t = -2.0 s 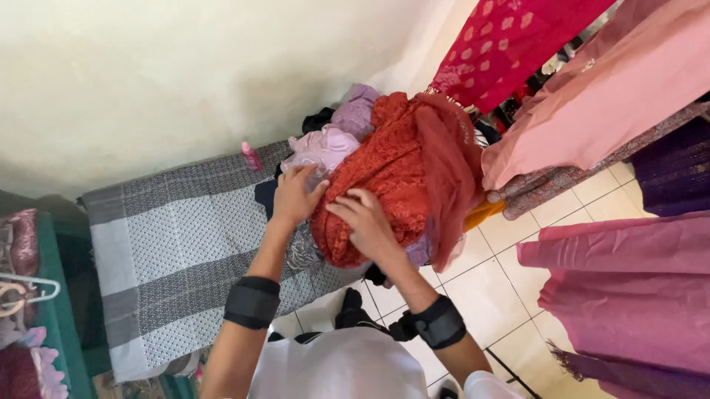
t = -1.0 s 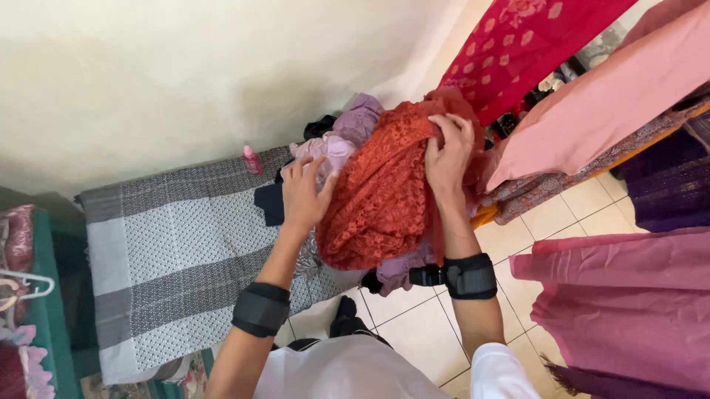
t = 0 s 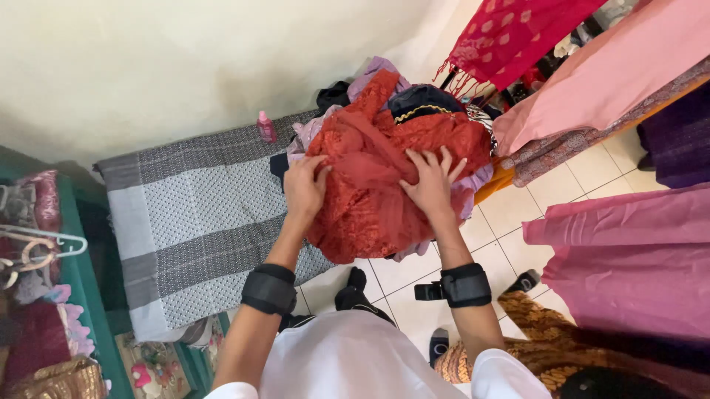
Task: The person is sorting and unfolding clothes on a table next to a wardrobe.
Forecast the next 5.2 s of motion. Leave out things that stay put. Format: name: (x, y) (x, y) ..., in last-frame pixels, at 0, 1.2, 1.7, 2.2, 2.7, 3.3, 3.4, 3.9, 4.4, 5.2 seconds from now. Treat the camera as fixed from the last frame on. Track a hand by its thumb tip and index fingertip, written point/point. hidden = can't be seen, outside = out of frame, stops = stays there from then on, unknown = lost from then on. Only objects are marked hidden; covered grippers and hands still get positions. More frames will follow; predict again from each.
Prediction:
red lace and tulle dress: (379, 177) (277, 238) (306, 207) (334, 204) (327, 220) stops
black velvet jacket with gold trim: (426, 106) (426, 106) (426, 106) (426, 106) (426, 106) (402, 143) (402, 145) (335, 119) (237, 160) (148, 181)
left hand: (328, 171)/(323, 156) (206, 205)/(199, 194) (256, 219)/(231, 188) (297, 211)/(260, 165) (277, 209)/(250, 180) (268, 209)/(246, 181) (263, 217)/(243, 188) (212, 216)/(187, 182) (150, 241)/(79, 184) outside
right hand: (399, 185)/(412, 147) (249, 232)/(256, 196) (341, 160)/(337, 139) (330, 154)/(328, 133) (358, 139)/(376, 116) (417, 130)/(442, 124) (420, 131)/(439, 125) (343, 73)/(348, 62) (179, 60)/(201, 68) (151, 99)/(146, 92)

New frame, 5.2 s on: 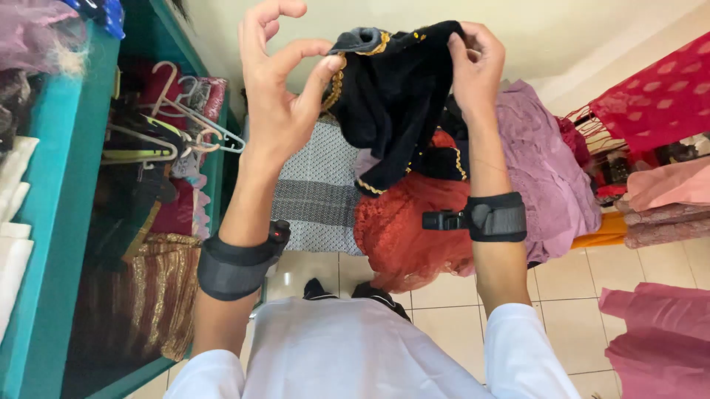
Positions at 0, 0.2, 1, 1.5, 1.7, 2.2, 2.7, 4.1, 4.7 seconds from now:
black velvet jacket with gold trim: (390, 98) (363, 102) (357, 140) (374, 120) (377, 118) (337, 132) (330, 176) (324, 163) (322, 157)
left hand: (339, 64)/(324, 50) (350, 35)/(336, 22) (330, 115)/(334, 90) (330, 88)/(319, 74) (309, 73)/(290, 61) (281, 64)/(262, 60) (297, 144)/(289, 122) (259, 186)/(259, 177) (301, 146)/(296, 140)
right hand: (453, 33)/(453, 26) (411, 22)/(413, 5) (386, 88)/(387, 59) (452, 68)/(457, 61) (477, 72)/(483, 66) (386, 66)/(394, 64) (357, 173)/(360, 155) (359, 163)/(364, 158) (325, 156)/(326, 150)

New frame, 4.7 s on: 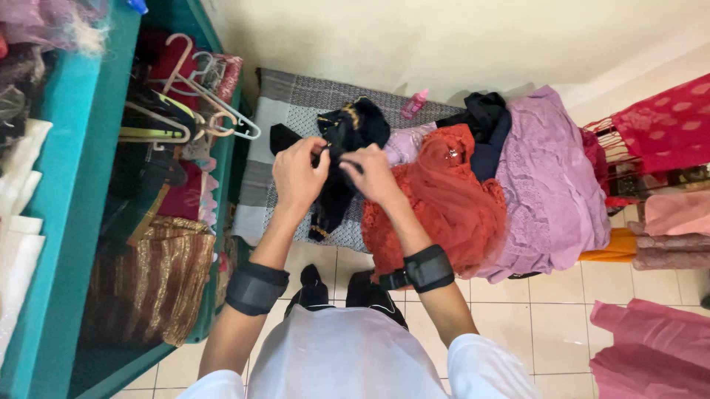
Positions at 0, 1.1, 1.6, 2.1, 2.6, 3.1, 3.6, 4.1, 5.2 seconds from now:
red lace and tulle dress: (442, 205) (430, 204) (460, 190) (690, 154) (552, 192) (555, 183) stops
black velvet jacket with gold trim: (338, 155) (333, 166) (333, 166) (333, 166) (333, 166) (333, 166) (321, 159) (355, 161) (347, 161)
pale lilac garment: (406, 143) (406, 143) (432, 133) (649, 62) (548, 114) (528, 107) stops
left hand: (325, 151)/(320, 145) (420, 212)/(412, 173) (453, 182)/(459, 159) (678, 148)/outside (570, 195)/(572, 163) (480, 153)/(478, 114) (295, 217)/(278, 186) (276, 176)/(274, 159) (342, 142)/(335, 119)
right hand: (346, 161)/(348, 155) (444, 202)/(438, 172) (494, 185)/(504, 162) outside (589, 196)/(610, 171) (498, 162)/(517, 130) (342, 194)/(346, 179) (461, 149)/(464, 147) (368, 124)/(354, 103)

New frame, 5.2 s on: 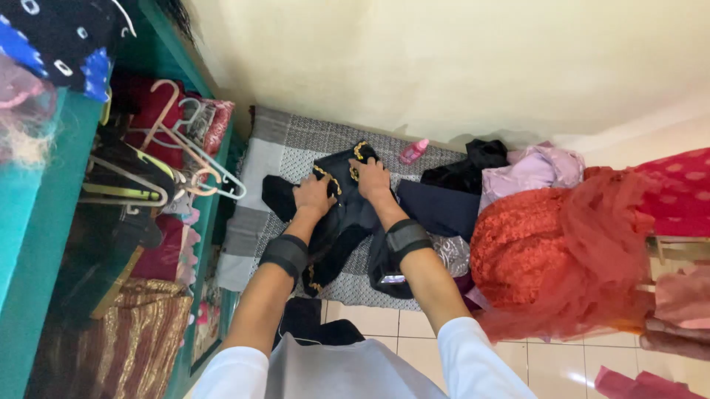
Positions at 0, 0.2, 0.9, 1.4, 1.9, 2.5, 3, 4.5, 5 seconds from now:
black velvet jacket with gold trim: (342, 211) (346, 199) (335, 181) (336, 188) (332, 193) (318, 204) (326, 199) (338, 198) (331, 204)
left hand: (335, 200)/(329, 176) (326, 173)/(325, 165) (306, 184)/(287, 161) (295, 218)/(267, 190) (272, 249)/(251, 231) (271, 265)/(250, 252) (319, 253)/(301, 233) (273, 212)/(272, 202) (273, 179)/(265, 159)
right hand: (365, 181)/(351, 158) (375, 170)/(368, 165) (363, 191)/(365, 176) (370, 241)/(365, 214) (394, 250)/(411, 228) (303, 290)/(280, 269) (336, 291)/(327, 273) (347, 195)/(352, 186) (312, 140)/(321, 127)

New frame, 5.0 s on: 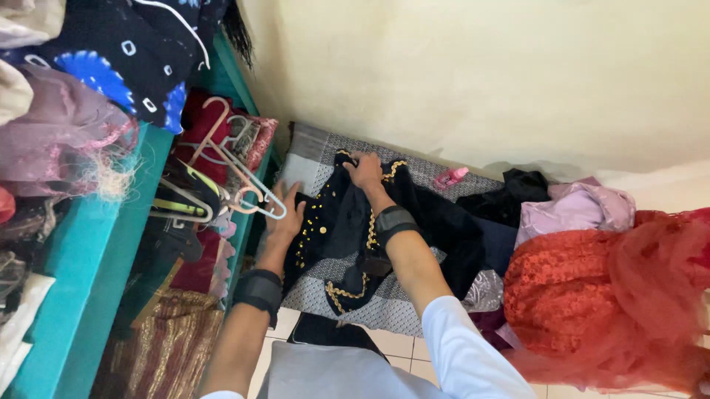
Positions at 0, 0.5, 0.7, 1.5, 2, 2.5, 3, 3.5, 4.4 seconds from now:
black velvet jacket with gold trim: (357, 227) (380, 210) (387, 227) (401, 245) (384, 221) (386, 215) (380, 240) (361, 245) (365, 257)
left hand: (303, 203)/(296, 183) (315, 184)/(307, 179) (323, 195)/(315, 192) (351, 245)/(344, 229) (340, 173)/(338, 164) (309, 232)/(307, 215) (298, 279)/(287, 281) (280, 317)/(260, 304) (308, 322)/(299, 315)
right hand: (344, 163)/(354, 150) (442, 181)/(449, 177) (460, 213)/(468, 208) (459, 223)/(465, 222) (417, 189)/(423, 179) (353, 314)/(353, 294) (432, 287)/(434, 279) (440, 304)/(433, 298) (408, 306)/(421, 296)

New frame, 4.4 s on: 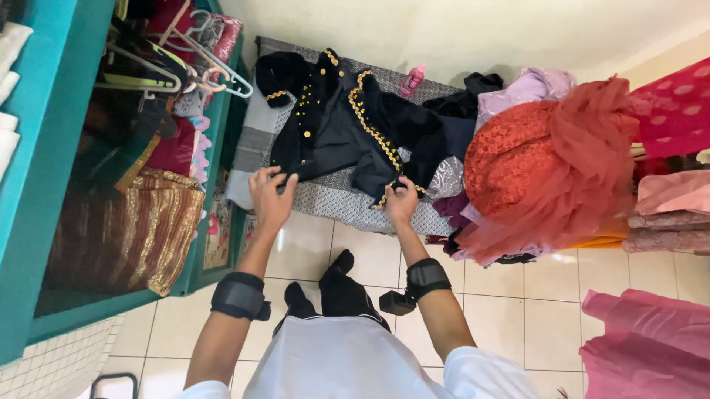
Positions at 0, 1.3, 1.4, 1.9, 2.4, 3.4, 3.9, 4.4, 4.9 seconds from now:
black velvet jacket with gold trim: (344, 131) (338, 119) (336, 117) (339, 131) (339, 119) (339, 123) (344, 121) (330, 126) (327, 143)
left hand: (295, 180)/(287, 178) (281, 200)/(268, 184) (283, 200)/(271, 183) (281, 207)/(284, 190) (295, 209)/(293, 200) (297, 219)/(292, 200) (293, 171)/(279, 160) (260, 180)/(253, 181) (268, 189)/(261, 180)
right hand: (387, 186)/(399, 178) (373, 151)/(373, 150) (379, 144)/(381, 143) (387, 199)/(388, 198) (327, 146)/(330, 143) (349, 147)/(351, 143) (345, 155)/(349, 141) (346, 135)/(352, 135) (345, 232)/(348, 230)

